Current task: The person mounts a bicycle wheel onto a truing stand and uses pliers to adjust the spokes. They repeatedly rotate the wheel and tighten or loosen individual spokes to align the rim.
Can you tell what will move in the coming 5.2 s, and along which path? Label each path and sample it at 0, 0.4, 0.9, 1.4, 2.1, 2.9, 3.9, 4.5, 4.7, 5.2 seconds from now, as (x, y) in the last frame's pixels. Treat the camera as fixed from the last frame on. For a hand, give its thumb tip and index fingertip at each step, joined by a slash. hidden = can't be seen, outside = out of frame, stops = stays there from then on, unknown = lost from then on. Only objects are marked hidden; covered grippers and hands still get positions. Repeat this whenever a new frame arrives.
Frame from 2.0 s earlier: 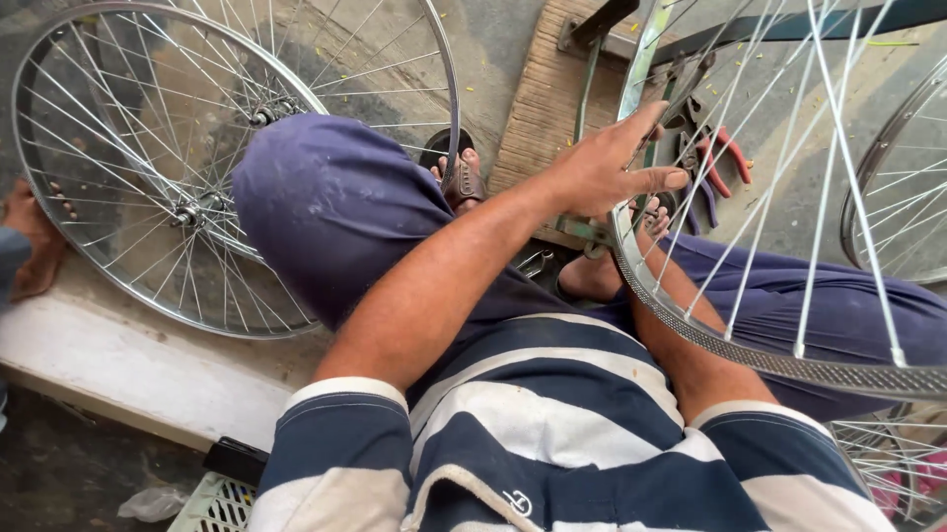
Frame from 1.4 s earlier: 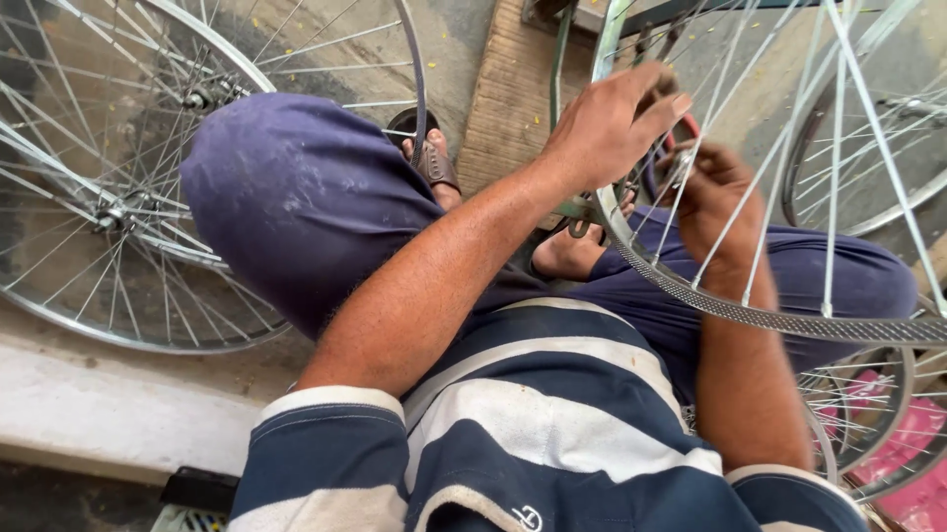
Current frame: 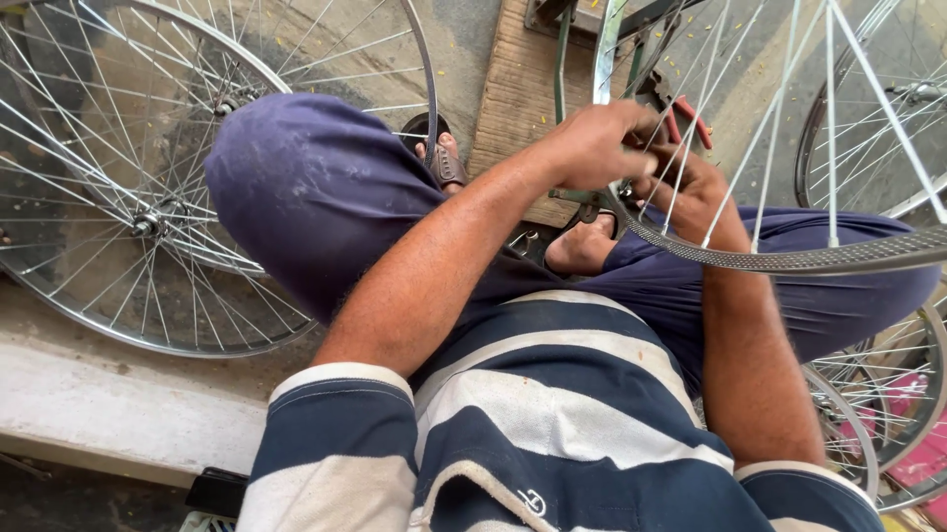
silver spoked bicycle wheel with knurled rim: (777, 126) (789, 93) (835, 34) (801, 105) (761, 111) (796, 89) (769, 102) (773, 111) (771, 101) (757, 109)
small round metal spoke wrench: (629, 191) (645, 201) (672, 217) (652, 134) (638, 187) hidden (636, 187) (646, 205) (649, 212) (624, 179)
left hand: (642, 168)/(656, 143) (632, 195)/(624, 158) (668, 226)/(692, 204) (664, 166)/(670, 136) (643, 207)/(645, 183) (672, 183)/(629, 171) (675, 145)/(640, 96) (672, 149)/(638, 105) (690, 149)/(653, 118) (647, 121)/(647, 113)
right hand: (641, 185)/(641, 161) (623, 227)/(633, 209) (692, 251)/(690, 243) (676, 251)/(690, 240) (656, 242)/(673, 231) (662, 218)/(669, 196) (648, 198)/(640, 164) (618, 189)/(626, 157) (678, 214)/(652, 177) (643, 187)/(636, 160)

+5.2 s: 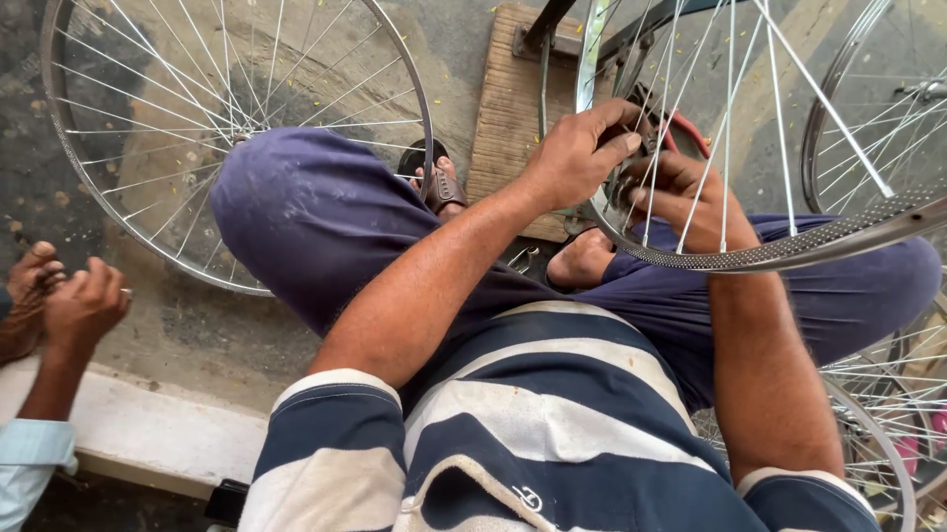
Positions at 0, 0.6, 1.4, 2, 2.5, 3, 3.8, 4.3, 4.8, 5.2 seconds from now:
silver spoked bicycle wheel with knurled rim: (747, 118) (758, 114) (778, 70) (849, 64) (780, 133) (764, 132) (778, 70) (757, 109) (756, 122) (770, 106)
small round metal spoke wrench: (621, 191) (621, 194) (637, 219) (699, 251) (629, 196) (639, 209) (643, 229) (629, 215) (605, 187) (625, 202)
left hand: (638, 134)/(641, 126) (639, 140)/(645, 127) (643, 217)/(619, 180) (695, 254)/(732, 222) (640, 215)/(640, 184) (644, 222)/(649, 202) (655, 248)/(657, 220) (628, 134)/(619, 115) (634, 151)/(628, 136) (643, 192)/(623, 157)
right hand: (639, 197)/(632, 172) (620, 200)/(625, 171) (621, 248)/(621, 245) (707, 275)/(729, 265) (689, 266)/(704, 260) (676, 264)/(695, 258) (702, 280)/(700, 258) (639, 211)/(637, 177) (615, 207)/(612, 175) (607, 231)/(626, 205)

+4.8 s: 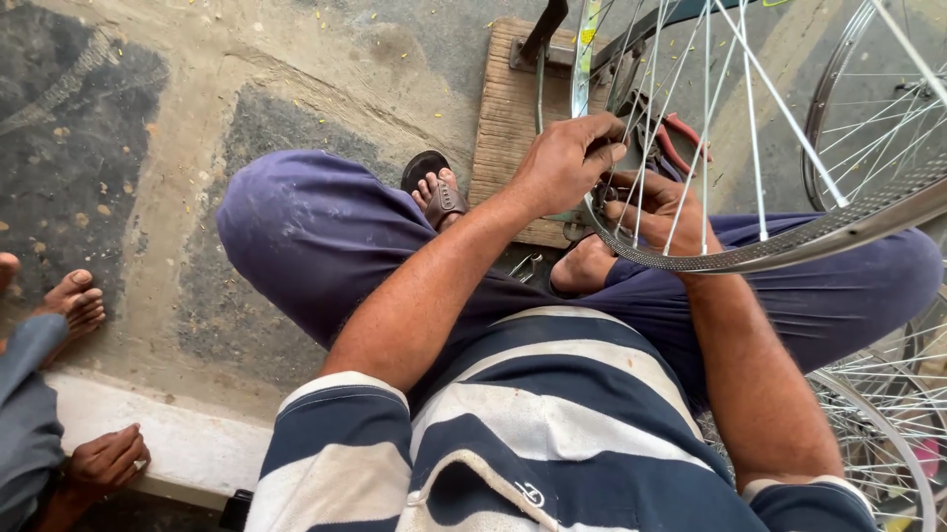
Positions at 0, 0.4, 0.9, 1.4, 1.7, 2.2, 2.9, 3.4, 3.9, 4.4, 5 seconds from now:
silver spoked bicycle wheel with knurled rim: (747, 118) (760, 101) (760, 91) (750, 123) (754, 105) outside outside (695, 73) (719, 157) (693, 159) (688, 149)
small round metal spoke wrench: (604, 192) (623, 206) (654, 228) (615, 194) (620, 200) (614, 221) (627, 213) (630, 186) (633, 161) (635, 139) (613, 171)
left hand: (627, 155)/(621, 141) (641, 195)/(619, 161) (654, 250)/(672, 227) (626, 205)/(625, 172) (622, 222)/(622, 193) (619, 205)/(619, 194) (617, 218)/(633, 191) (585, 181)/(591, 148) (628, 304)/(616, 279) (568, 271)/(574, 247) (589, 150)/(579, 102)
right hand: (615, 211)/(610, 180) (608, 235)/(625, 208) (656, 265)/(660, 253) (664, 259)/(675, 242) (670, 265)/(677, 251) (657, 266)/(664, 241) (680, 261)/(686, 243) (579, 190)/(578, 172) (622, 146)/(639, 121) (622, 154)/(642, 137) (603, 184)/(609, 152)

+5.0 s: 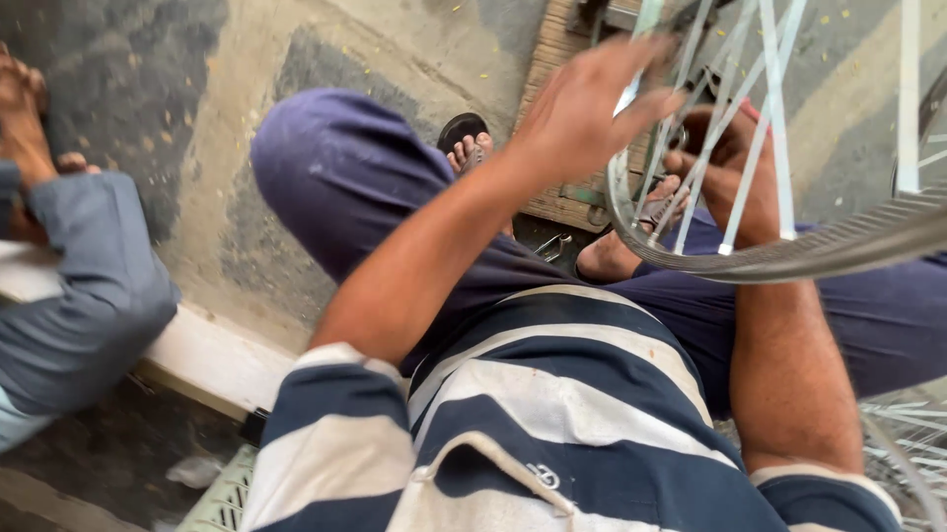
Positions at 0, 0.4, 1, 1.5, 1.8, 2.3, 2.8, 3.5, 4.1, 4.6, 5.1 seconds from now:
silver spoked bicycle wheel with knurled rim: (777, 126) (783, 122) (803, 127) (813, 114) (813, 109) (807, 109) (821, 106) (792, 108) (838, 85) (819, 85) (802, 93)
small round metal spoke wrench: (682, 143) (660, 164) (653, 161) (659, 149) (656, 149) (648, 147) (652, 166) (657, 195) (656, 195) (656, 196) (654, 184)
left hand: (662, 114)/(660, 58) (724, 80)/(714, 31) (721, 79)/(716, 36) (724, 67)/(724, 26) (737, 75)/(729, 29) (733, 75)/(727, 37) (742, 79)/(731, 34) (743, 100)/(725, 88) (730, 104)/(709, 71) (750, 93)/(724, 78) (732, 96)/(718, 76)
right hand: (668, 156)/(681, 122) (667, 184)/(671, 146) (649, 174)/(658, 130) (671, 155)/(675, 117) (648, 166)/(661, 130) (633, 155)/(659, 128) (642, 154)/(678, 110) (647, 213)/(659, 176) (620, 178)/(651, 148) (662, 192)/(650, 164) (640, 210)/(656, 184)

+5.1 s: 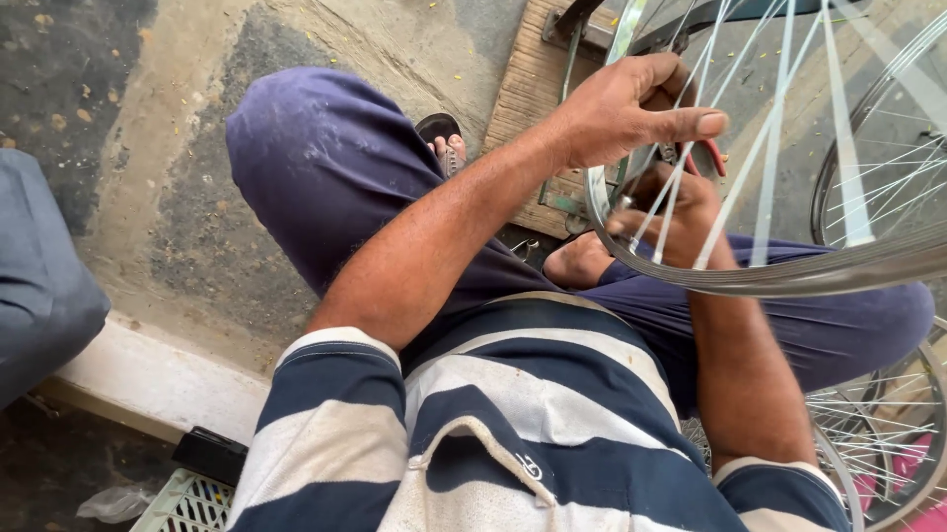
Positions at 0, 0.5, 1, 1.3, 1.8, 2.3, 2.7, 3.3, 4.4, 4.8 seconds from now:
silver spoked bicycle wheel with knurled rim: (769, 133) (778, 159) (739, 165) (744, 171) (762, 161) (761, 157) (756, 177) (707, 167) outside outside
small round metal spoke wrench: (626, 202) (691, 169) (633, 174) (603, 177) (619, 162) (615, 200) (601, 176) hidden hidden hidden
left hand: (715, 130)/(693, 109) (681, 139)/(654, 72) (684, 136)/(656, 72) (680, 140)/(654, 74) (674, 139)/(653, 71) (697, 147)/(663, 91) (676, 149)/(650, 87) (655, 149)/(632, 92) (671, 149)/(635, 90) (674, 150)/(647, 92)
right hand: (613, 227)/(626, 203) (669, 186)/(671, 162) (621, 191)/(606, 162) (614, 182)/(599, 166) (593, 192)/(624, 115) (610, 217)/(606, 190) (624, 183)/(623, 154) (599, 181)/(607, 165) (596, 183)/(610, 156) (592, 187)/(617, 153)

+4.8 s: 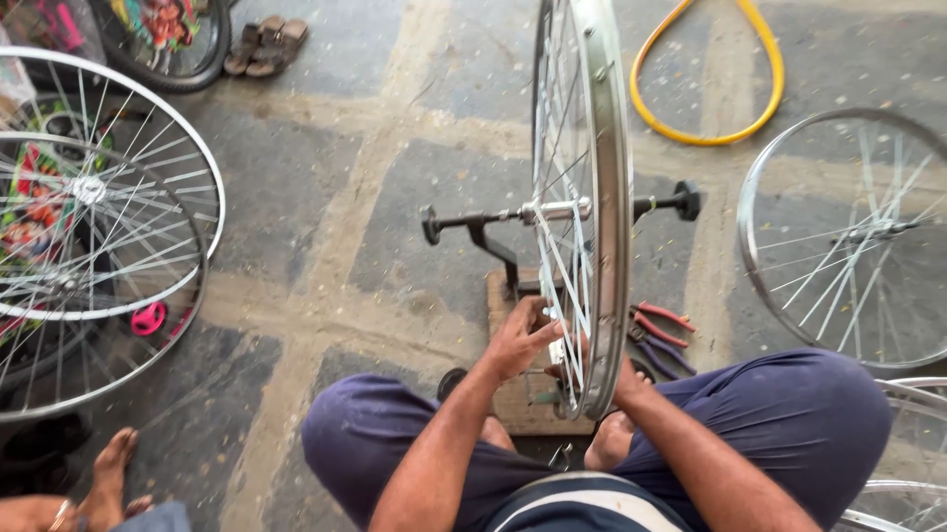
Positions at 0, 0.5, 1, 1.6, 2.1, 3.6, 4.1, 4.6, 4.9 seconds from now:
silver spoked bicycle wheel with knurled rim: (580, 199) (580, 208) (609, 317) (627, 341) (653, 344) (637, 323) (616, 318) (627, 318) (635, 319)
small round metal spoke wrench: hidden hidden hidden hidden hidden (568, 363) (583, 392) (571, 378) hidden
left hand: (564, 325)/(549, 300) (555, 321)/(554, 309) (552, 428)/(546, 403) (561, 435)/(553, 410) (552, 408)/(548, 381) (577, 324)/(556, 290) (583, 327)/(561, 287) (577, 328)/(561, 293) (580, 327)/(551, 286)
right hand: (550, 371)/(557, 342) (571, 355)/(574, 339) (612, 333)/(617, 315) (600, 368)/(600, 362) (591, 381)/(590, 375) (566, 370)/(568, 353) (597, 392)/(576, 370) (568, 382)/(562, 353) (583, 355)/(578, 339)

